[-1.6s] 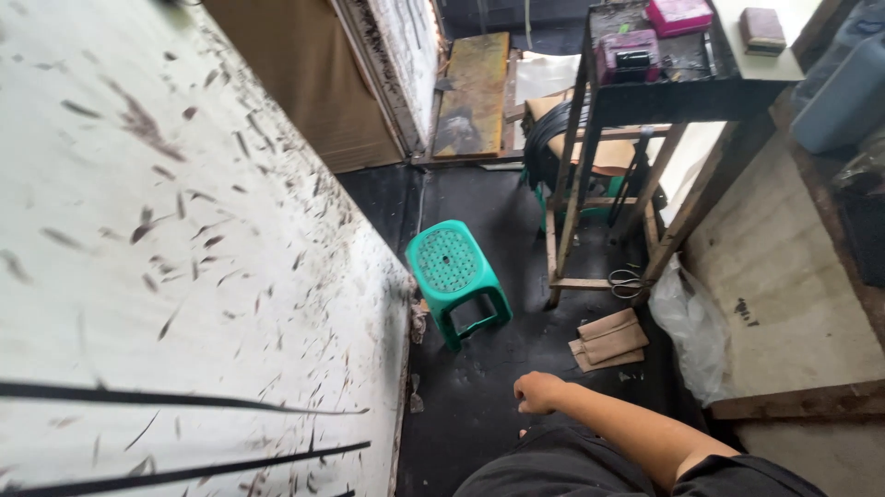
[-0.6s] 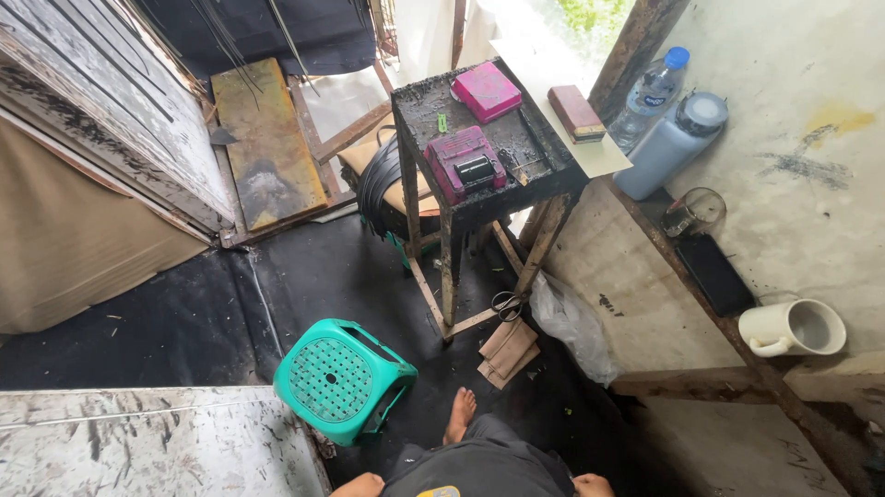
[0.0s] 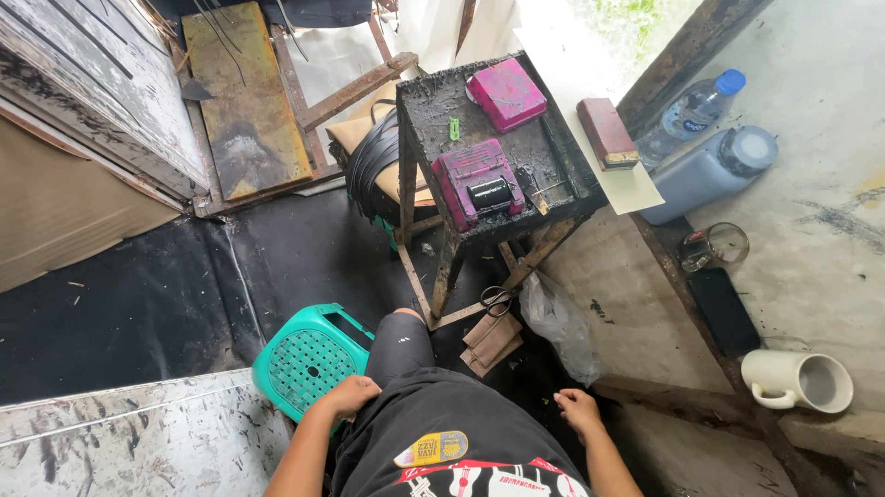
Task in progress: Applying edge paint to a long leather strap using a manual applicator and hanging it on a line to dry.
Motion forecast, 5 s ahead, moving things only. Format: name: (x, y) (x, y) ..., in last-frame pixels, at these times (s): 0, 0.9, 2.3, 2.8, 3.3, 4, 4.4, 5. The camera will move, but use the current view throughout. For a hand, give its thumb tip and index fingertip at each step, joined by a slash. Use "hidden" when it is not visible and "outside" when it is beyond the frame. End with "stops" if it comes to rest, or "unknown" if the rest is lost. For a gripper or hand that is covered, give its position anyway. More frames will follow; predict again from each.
long black leather strap: hidden hidden hidden hidden (391, 123) (356, 182) (355, 197) (355, 198)
left hand: (377, 390)/(373, 399) (354, 257)/(354, 259) (358, 238)/(362, 234) (369, 156)/(367, 145) (369, 150)/(369, 148) (352, 222)/(363, 219) (354, 193)/(363, 194) (348, 197)/(361, 198)
right hand: (554, 394)/(556, 393) (447, 358)/(442, 361) unknown

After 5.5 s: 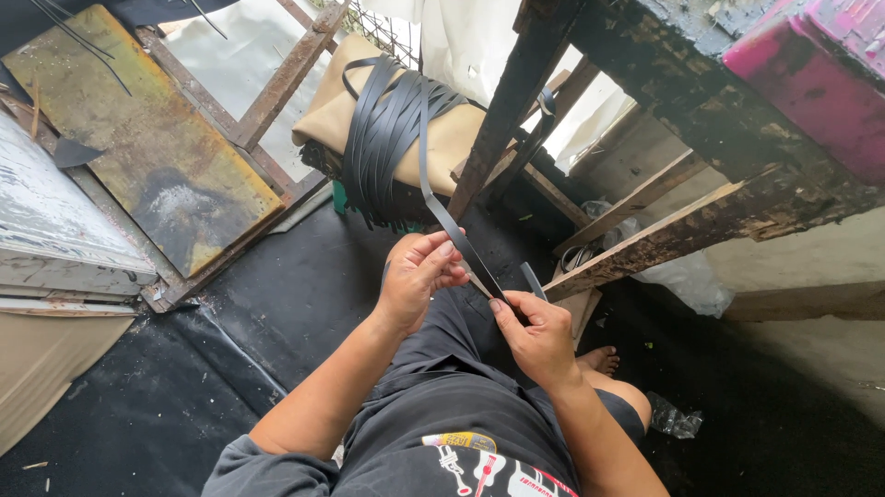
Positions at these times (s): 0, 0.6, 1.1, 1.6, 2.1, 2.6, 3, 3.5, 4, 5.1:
long black leather strap: (440, 214) (449, 216) (447, 244) (471, 235) (494, 234) (513, 232) (585, 306) (644, 305) (638, 300) (531, 332)
left hand: (449, 244)/(459, 230) (455, 256)/(462, 244) (502, 311)/(517, 300) (453, 258)/(442, 263) (560, 301)/(557, 303) (589, 319)/(585, 320) (545, 288)/(548, 276) (449, 219)/(461, 198) (406, 187)/(409, 169) (521, 336)/(545, 306)
right hand: (497, 302)/(492, 299) (504, 310)/(498, 307) (509, 309)/(495, 326) (526, 322)/(516, 318) (562, 328)/(549, 327) (582, 332)/(574, 333) (662, 361)/(654, 362) (864, 437)/(849, 455) outside/(871, 461) (585, 383)/(575, 392)

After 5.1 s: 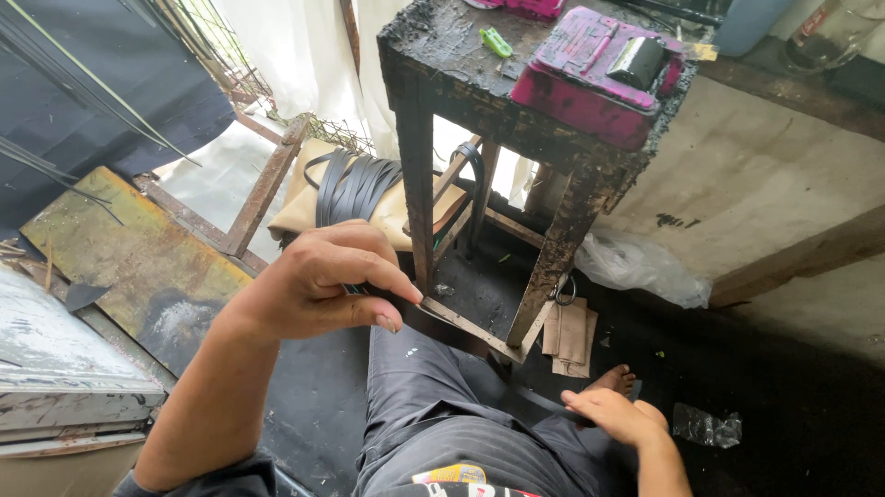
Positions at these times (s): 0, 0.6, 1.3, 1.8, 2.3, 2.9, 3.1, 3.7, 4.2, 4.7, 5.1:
long black leather strap: (477, 348) (468, 300) (531, 305) (544, 308) (552, 311) (617, 282) (629, 289) (612, 307) (531, 351) (556, 276) (552, 267)
left hand: (395, 326)/(415, 301) (372, 243)/(384, 233) (505, 306)/(518, 284) (530, 254)/(527, 280) (544, 261)/(539, 280) (417, 255)/(427, 231) (406, 240)/(403, 213) (430, 226)/(438, 196) (475, 236)/(460, 212) (569, 299)/(577, 228) (553, 290)/(574, 236)
right hand: (565, 395)/(564, 408) (517, 359)/(501, 353) (551, 324)/(553, 329) (562, 330)/(567, 340) (562, 326)/(564, 335) (723, 333)/(728, 350) (733, 342)/(722, 355) (680, 352)/(673, 364) (545, 383)/(533, 362) (573, 282)/(566, 299) (577, 249)/(579, 274)

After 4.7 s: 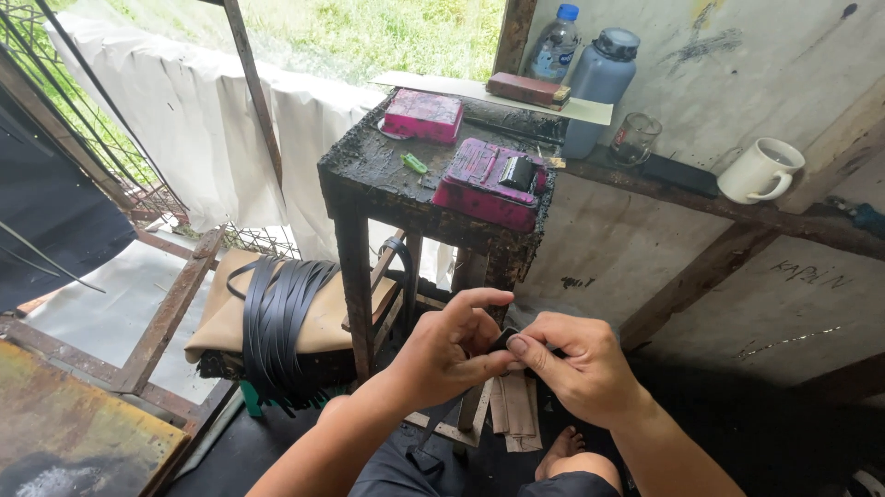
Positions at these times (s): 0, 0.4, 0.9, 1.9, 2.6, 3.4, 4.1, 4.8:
long black leather strap: (501, 341) (496, 333) (478, 310) (361, 106) (381, 118) (338, 96) (285, 72) (279, 98)
left hand: (514, 359)/(508, 299) (500, 353)/(507, 306) (474, 314)/(482, 310) (344, 120)/(338, 104) (366, 117)/(362, 108) (321, 96)/(313, 79) (263, 81)/(256, 57) (256, 101)/(264, 89)
right hand: (515, 343)/(512, 359) (512, 315)/(518, 336) (540, 289)/(522, 280) (608, 167)/(606, 155) (535, 150)/(543, 138) (530, 154)/(528, 139) (516, 154)/(512, 132) (507, 152)/(492, 142)

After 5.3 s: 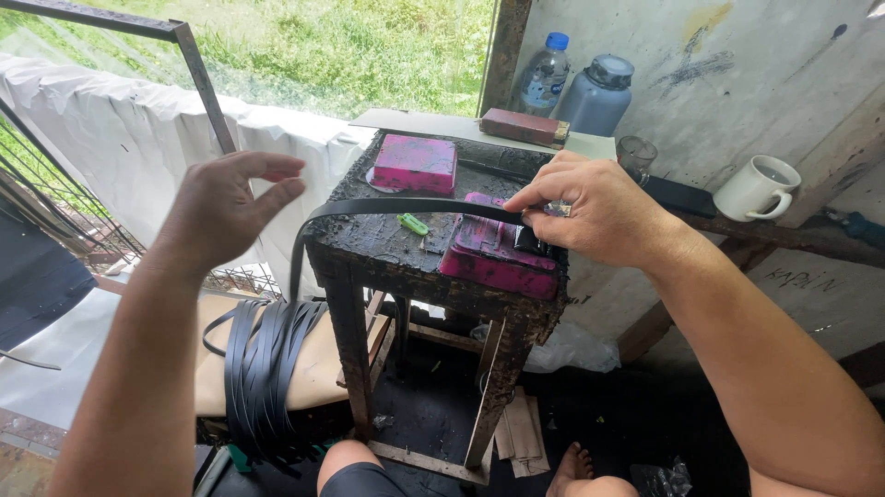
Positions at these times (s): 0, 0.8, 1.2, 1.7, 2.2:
long black leather strap: (315, 214) (322, 216) (324, 215) (331, 214) (339, 214)
left hand: (301, 188)/(302, 170) (501, 218)/(509, 213) (510, 220)/(514, 214) (509, 229)/(512, 220) (505, 233)/(509, 222)
right hand: (527, 215)/(507, 210) (551, 224)/(530, 217) (584, 230)/(566, 221) (656, 245)/(641, 240) (738, 270)/(724, 262)

